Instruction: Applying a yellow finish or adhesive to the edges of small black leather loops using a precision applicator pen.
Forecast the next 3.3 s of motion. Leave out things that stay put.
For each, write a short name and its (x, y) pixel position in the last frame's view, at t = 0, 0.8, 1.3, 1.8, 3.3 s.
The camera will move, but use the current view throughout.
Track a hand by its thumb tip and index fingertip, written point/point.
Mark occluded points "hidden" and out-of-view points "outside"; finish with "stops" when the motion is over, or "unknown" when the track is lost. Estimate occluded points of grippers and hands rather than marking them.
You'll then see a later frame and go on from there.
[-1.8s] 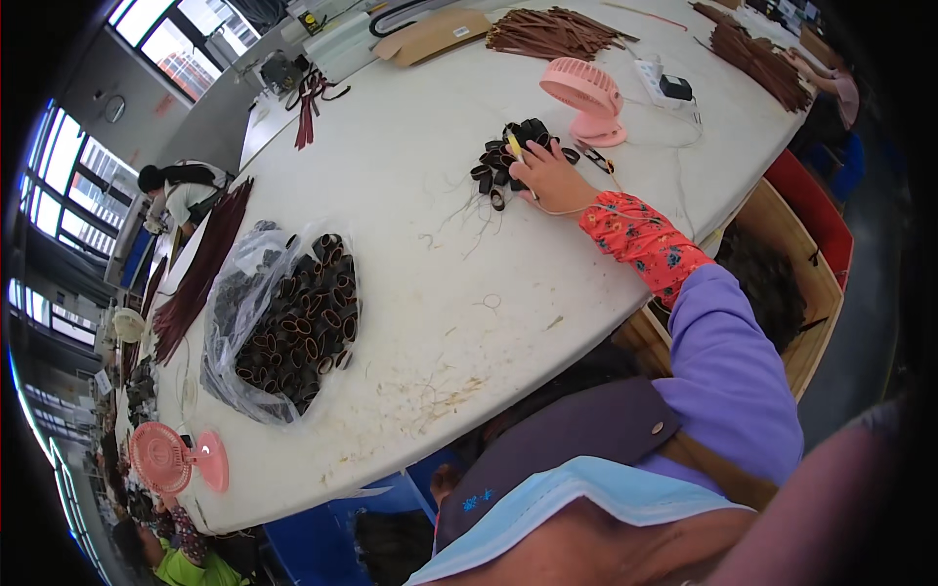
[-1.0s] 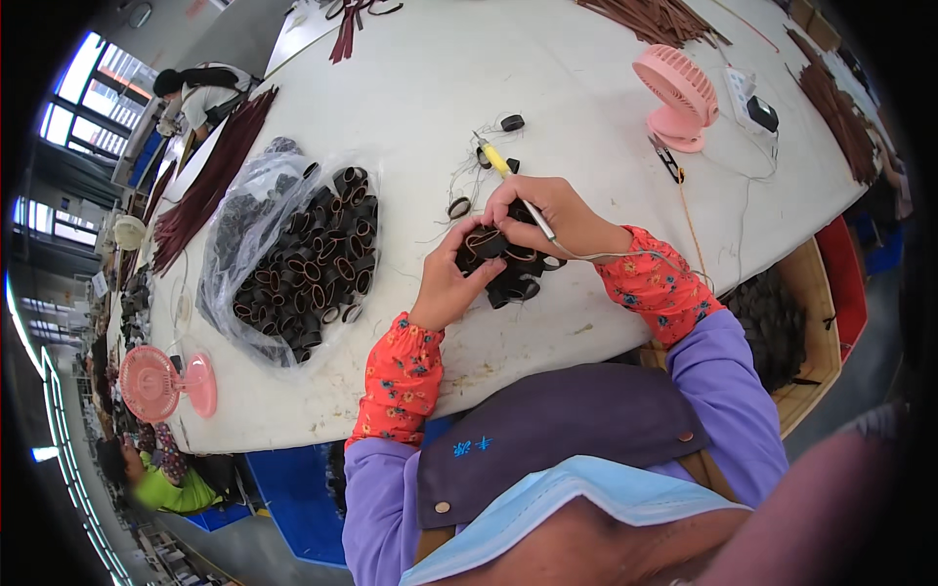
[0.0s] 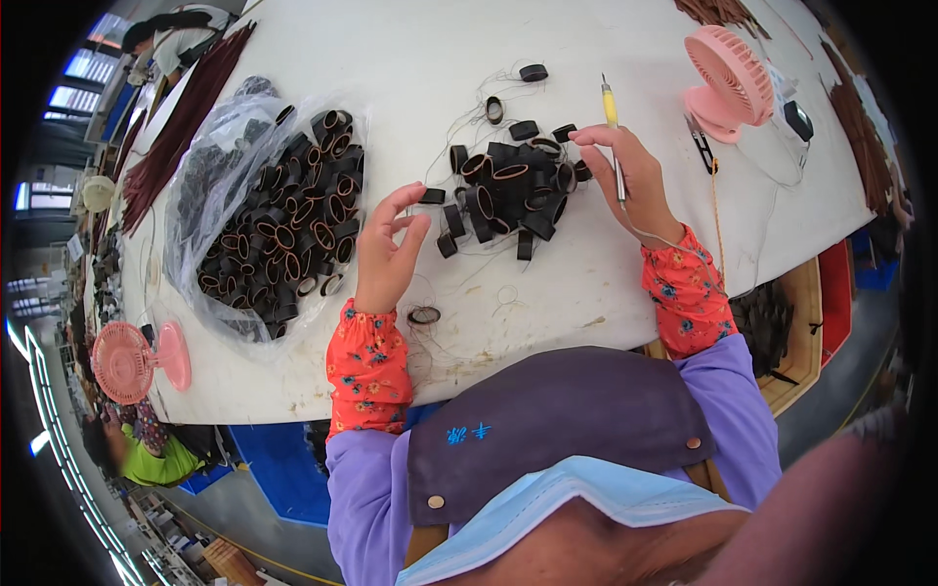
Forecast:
corded silver pen tool with yellow tip: (614, 144) (561, 224) stops
small black leather loop: (424, 315) (512, 234) (519, 233) (522, 242) (522, 250)
left hand: (423, 212)/(415, 184) (508, 252)/(505, 250) (513, 256)/(506, 217) (500, 250)/(502, 237) (497, 255)/(509, 242)
right hand: (588, 147)/(585, 134) (529, 251)/(535, 227) (538, 246)/(540, 231) (538, 248)/(538, 238) (535, 251)/(538, 239)

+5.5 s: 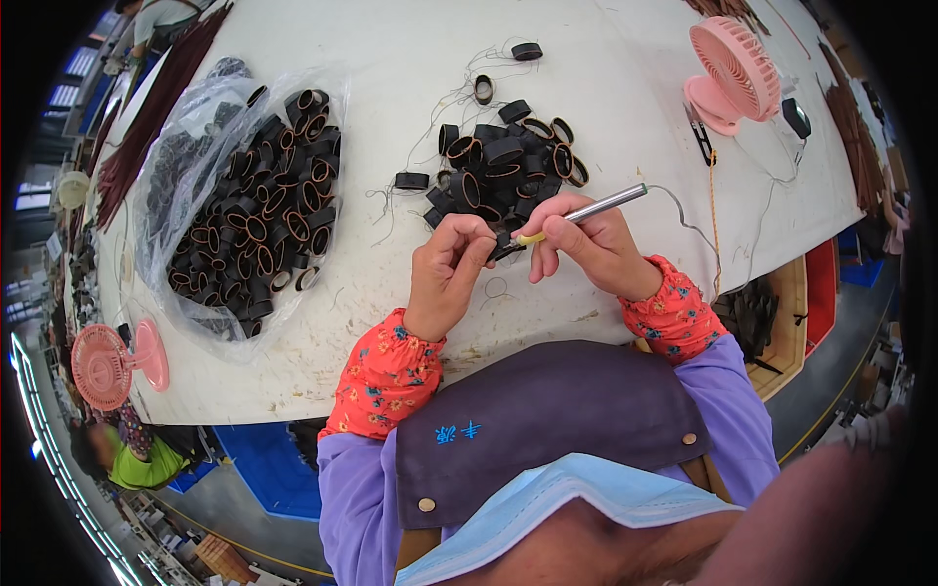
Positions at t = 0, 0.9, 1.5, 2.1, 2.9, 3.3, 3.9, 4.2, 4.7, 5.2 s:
corded silver pen tool with yellow tip: hidden (551, 226) (562, 234) (583, 225) (570, 223) (570, 224) (570, 225) (560, 218) (552, 225) (552, 232)
small black leather loop: (503, 245) (501, 238) (511, 244) (498, 247) (497, 246) (496, 244) (494, 241) (493, 239) (504, 226) (501, 230)

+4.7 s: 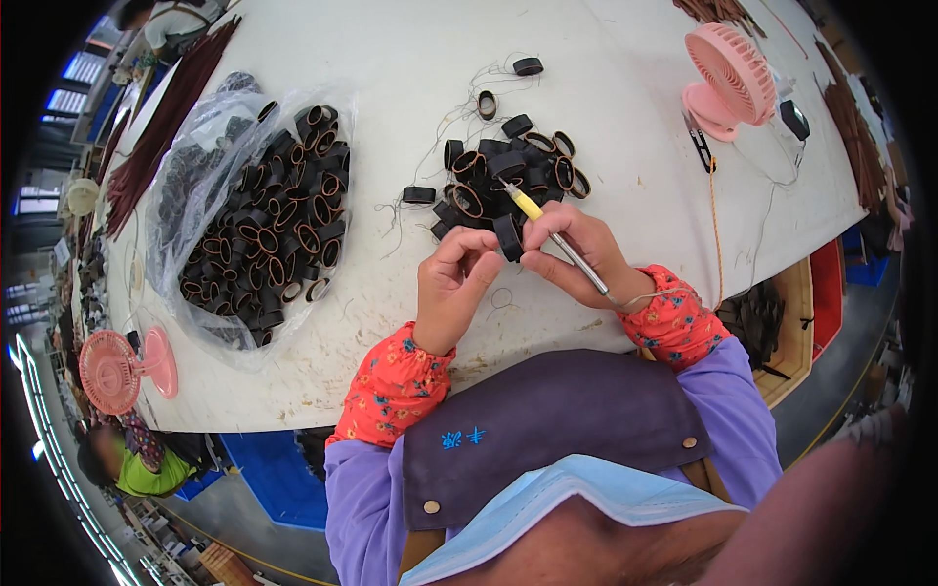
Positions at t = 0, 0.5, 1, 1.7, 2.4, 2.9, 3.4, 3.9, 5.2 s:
corded silver pen tool with yellow tip: (554, 236) (554, 242) (553, 246) (559, 227) (579, 232) (584, 225) (561, 232) (552, 245) (581, 227)
small black leather loop: (507, 237) (505, 241) (504, 246) (508, 242) (488, 233) (489, 235) (518, 232) (509, 252) (485, 232)
left hand: (489, 252)/(488, 241) (499, 262)/(500, 258) (502, 262)/(500, 261) (506, 266)/(502, 264) (487, 254)/(481, 253) (489, 257)/(483, 256) (495, 264)/(495, 251) (513, 275)/(503, 270) (492, 257)/(483, 253)
right hand: (527, 257)/(533, 240) (526, 259)/(531, 246) (526, 261)/(532, 254) (537, 250)/(544, 232) (567, 234)/(543, 238) (566, 231)/(550, 225) (534, 252)/(542, 239) (532, 264)/(537, 254) (572, 229)/(549, 230)

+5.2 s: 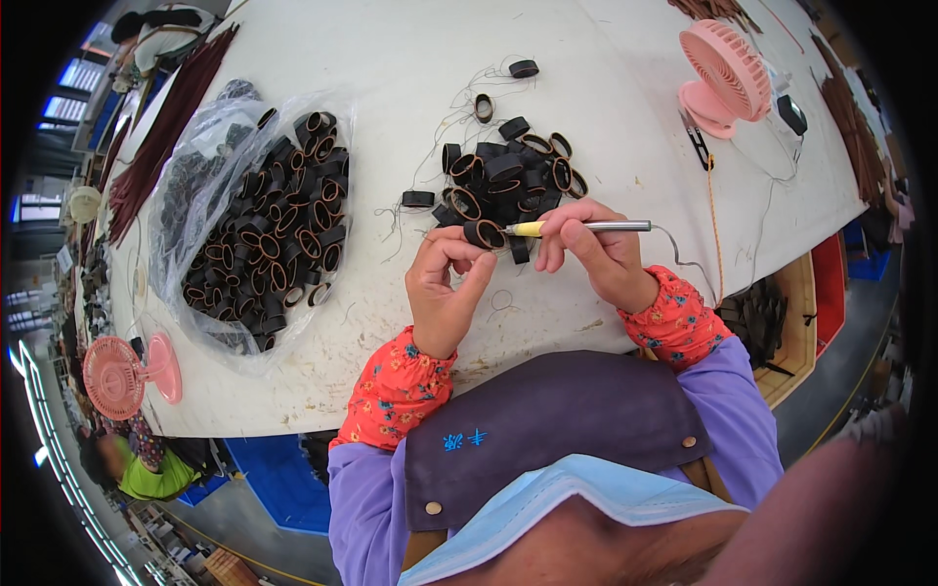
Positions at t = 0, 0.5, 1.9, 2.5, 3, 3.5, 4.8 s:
corded silver pen tool with yellow tip: (577, 227) (588, 216) (556, 225) (549, 232) (590, 222) (581, 228) (552, 240)
small black leather loop: (484, 234) (469, 213) hidden hidden hidden hidden hidden
small black leather loop: (418, 199) (418, 199) (512, 245) (511, 257) (509, 256) hidden (509, 264)
left hand: (491, 259)/(481, 255) (467, 251)/(465, 231) (511, 267)/(496, 226) (494, 258)/(496, 248) (489, 254)/(487, 249) unknown
right hand: (569, 229)/(546, 231) (585, 216)/(561, 217) (534, 251)/(529, 231) (531, 261)/(527, 246) (583, 221)/(552, 225) (568, 227)/(543, 247) (528, 269)/(528, 248)

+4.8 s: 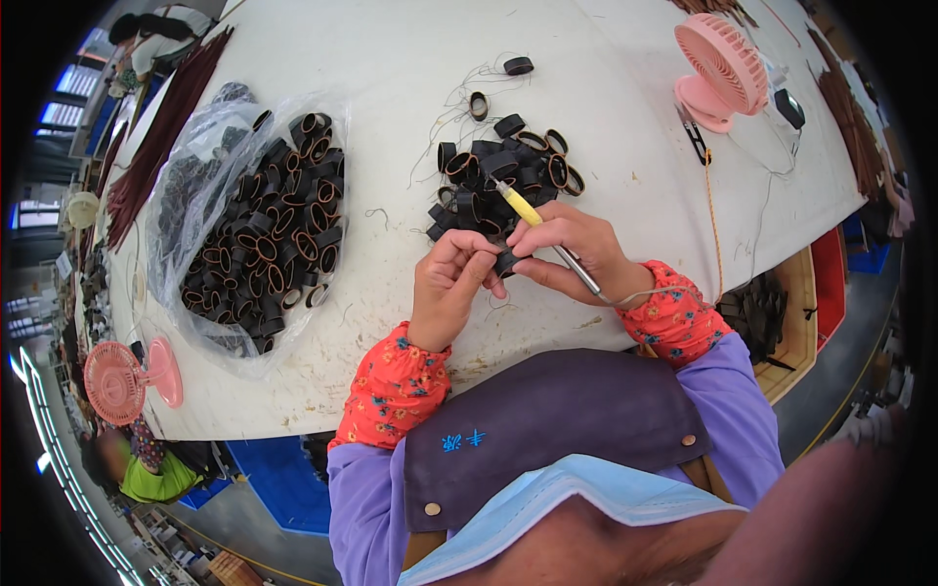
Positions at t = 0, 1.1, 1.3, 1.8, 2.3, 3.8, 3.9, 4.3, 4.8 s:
corded silver pen tool with yellow tip: (548, 237) (572, 229) (572, 229) (538, 240) (548, 237) (576, 229) (568, 234) (563, 245) (546, 218)
small black leather loop: (506, 262) (500, 260) (500, 260) (496, 262) (500, 250) (483, 232) (483, 232) (482, 234) (494, 242)
left hand: (488, 254)/(493, 249) (481, 247)/(480, 243) (481, 248)/(480, 244) (479, 247)/(471, 232) (508, 271)/(498, 264) (486, 255)/(478, 252) (486, 255)/(478, 252) (488, 257)/(479, 252) (491, 265)/(485, 259)
right hand: (525, 267)/(524, 246) (558, 232)/(532, 244) (557, 232)/(532, 245) (521, 258)/(511, 238) (524, 257)/(526, 239) (561, 232)/(540, 232) (555, 240)/(535, 240) (544, 250)/(531, 245) (532, 240)/(525, 221)

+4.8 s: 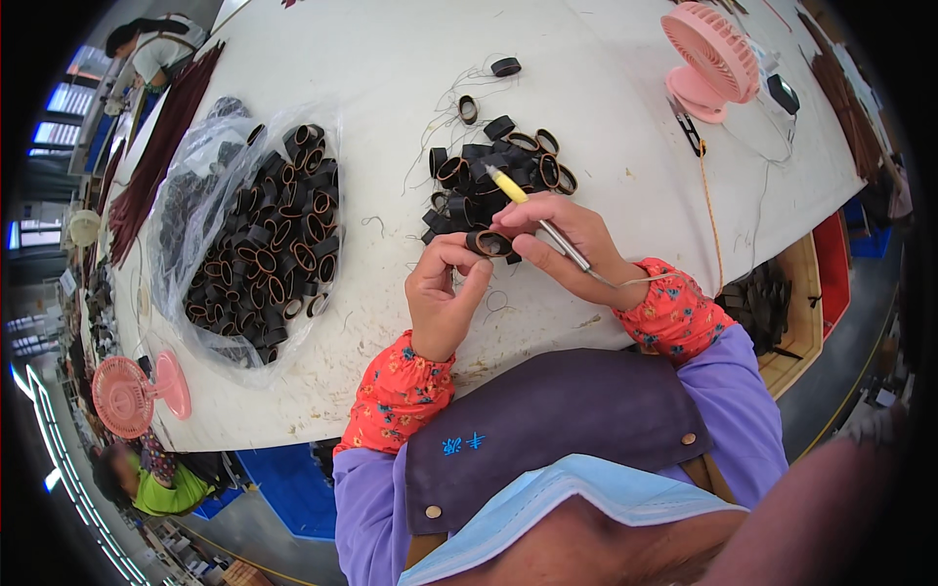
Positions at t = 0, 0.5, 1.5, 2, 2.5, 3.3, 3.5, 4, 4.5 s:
corded silver pen tool with yellow tip: (538, 218) (541, 218) (529, 241) (539, 237) (538, 237) (546, 228) (564, 213) (571, 225) (570, 227)
left hand: (487, 268)/(480, 262) (462, 248)/(451, 227) (483, 264)/(485, 254) (488, 262)/(491, 242) (488, 267)/(494, 243) (474, 251)/(476, 245) (472, 252)/(472, 245) (480, 254)/(480, 248) unknown
right hand: (525, 241)/(517, 222) (520, 241)/(515, 227) (511, 276)/(509, 248) (525, 255)/(515, 247) (528, 256)/(513, 245) (526, 252)/(516, 221) (563, 218)/(526, 200) (553, 228)/(529, 246) (551, 231)/(526, 248)

